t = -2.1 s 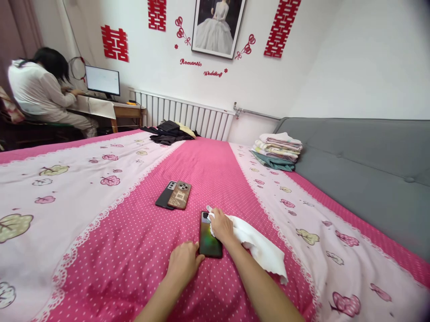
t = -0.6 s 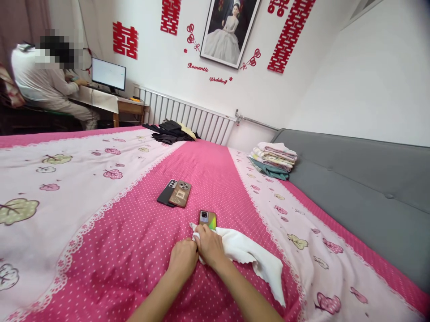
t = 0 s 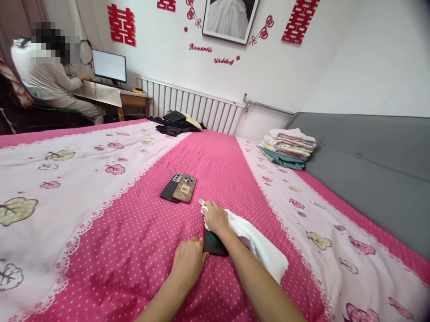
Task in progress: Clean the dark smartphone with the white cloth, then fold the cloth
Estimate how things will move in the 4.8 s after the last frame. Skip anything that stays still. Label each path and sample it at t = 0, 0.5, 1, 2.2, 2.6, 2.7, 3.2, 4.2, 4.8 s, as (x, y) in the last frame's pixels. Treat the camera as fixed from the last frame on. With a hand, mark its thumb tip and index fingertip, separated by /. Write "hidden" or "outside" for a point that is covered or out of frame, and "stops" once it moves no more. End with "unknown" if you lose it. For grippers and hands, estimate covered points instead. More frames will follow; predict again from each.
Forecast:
white cloth: (256, 241) (261, 243) (265, 246) (262, 252) (256, 245) (256, 244) (259, 240) (266, 252) (265, 260)
right hand: (203, 209)/(205, 207) (213, 204)/(214, 203) (217, 211)/(218, 210) (200, 236)/(200, 232) (199, 219)/(200, 216) (200, 215)/(201, 213) (209, 204)/(210, 202) (219, 221)/(220, 219) (209, 243)/(209, 240)

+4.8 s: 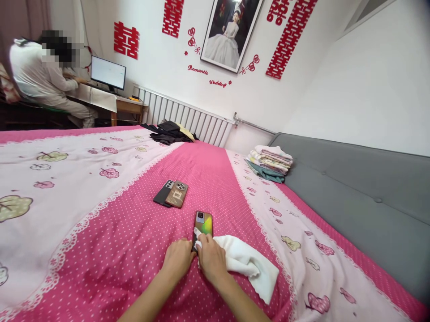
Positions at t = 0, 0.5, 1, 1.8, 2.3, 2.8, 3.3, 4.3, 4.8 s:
white cloth: (247, 259) (245, 257) (238, 247) (245, 249) (247, 255) (246, 261) (247, 261) (236, 240) (240, 242)
right hand: (199, 244)/(199, 242) (191, 234)/(192, 231) (192, 217)/(194, 215) (206, 211)/(207, 212) (208, 220)/(209, 220) (205, 235)/(205, 232) (191, 238)/(191, 236) (194, 211)/(194, 210) (202, 209)/(202, 208)

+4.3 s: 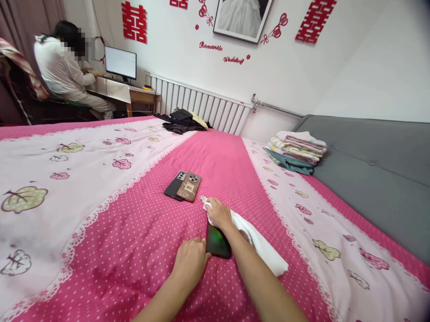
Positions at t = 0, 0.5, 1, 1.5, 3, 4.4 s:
white cloth: (255, 240) (260, 243) (265, 249) (269, 261) (274, 260) (257, 248)
right hand: (207, 205)/(207, 203) (215, 202)/(215, 201) (223, 209)/(223, 209) (224, 225)/(224, 223) (223, 210)/(223, 210) (200, 226)/(200, 222)

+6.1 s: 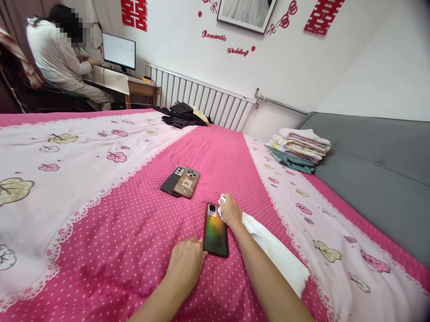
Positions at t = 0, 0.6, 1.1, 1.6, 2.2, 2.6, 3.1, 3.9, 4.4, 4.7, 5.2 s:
white cloth: (272, 248) (272, 249) (276, 259) (277, 274) (270, 265) (265, 251) (268, 256) (272, 266) (272, 266) (271, 264) (269, 263)
right hand: (222, 199)/(222, 199) (222, 202)/(222, 201) (222, 215)/(223, 214) (219, 241)/(218, 237) (205, 219)/(205, 216) (213, 204)/(213, 203) (220, 204)/(220, 203) (221, 213)/(220, 213) stops

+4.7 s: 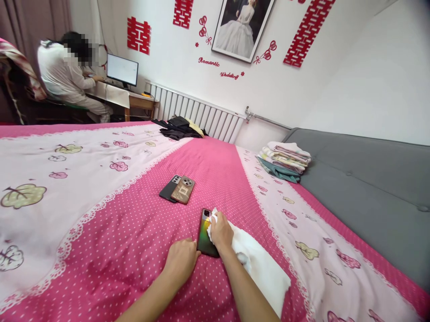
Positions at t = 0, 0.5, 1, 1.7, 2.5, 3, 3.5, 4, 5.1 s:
white cloth: (259, 262) (256, 261) (255, 258) (249, 250) (249, 251) (256, 258) (256, 260) (257, 260) (252, 259)
right hand: (214, 217)/(214, 217) (214, 217)/(213, 216) (213, 216)/(213, 216) (214, 216)/(211, 216) (213, 216)/(212, 215) (214, 217)/(213, 216) (214, 217)/(213, 216) (214, 217)/(214, 216) (201, 221)/(201, 218)

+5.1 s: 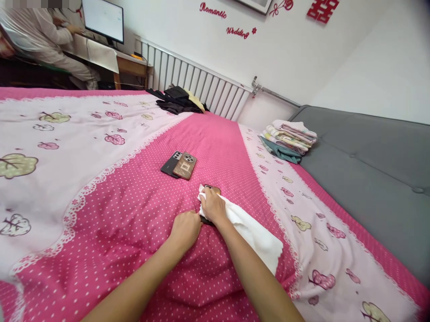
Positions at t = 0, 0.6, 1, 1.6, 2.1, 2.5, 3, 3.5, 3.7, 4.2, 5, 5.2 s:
dark smartphone with iridescent back: (210, 204) (215, 200) (216, 196) (211, 190) (207, 191) (207, 192) (204, 192) (207, 190) (204, 199) (201, 204) stops
white cloth: (250, 229) (270, 230) (272, 235) (272, 236) (272, 235) (272, 235) (272, 235) (272, 236) (272, 236) (267, 236) (251, 223) (252, 225)
left hand: (201, 220)/(197, 224) (225, 215)/(207, 198) (220, 212)/(208, 195) (201, 192)/(211, 188) (194, 190)/(211, 185) (200, 191)/(208, 187) (200, 190)/(206, 187) (212, 200)/(206, 190) (216, 213)/(204, 189) (200, 230)/(192, 197) (200, 226)/(190, 199) (202, 222)/(195, 197)
right hand: (202, 196)/(202, 193) (232, 191)/(232, 188) (234, 192)/(235, 190) (234, 193)/(235, 190) (234, 193)/(235, 190) (234, 193)/(235, 191) (234, 193)/(235, 190) (234, 193)/(235, 191) (234, 193)/(234, 191) (216, 198)/(214, 195) (204, 186)/(209, 178) (210, 199)/(213, 187)

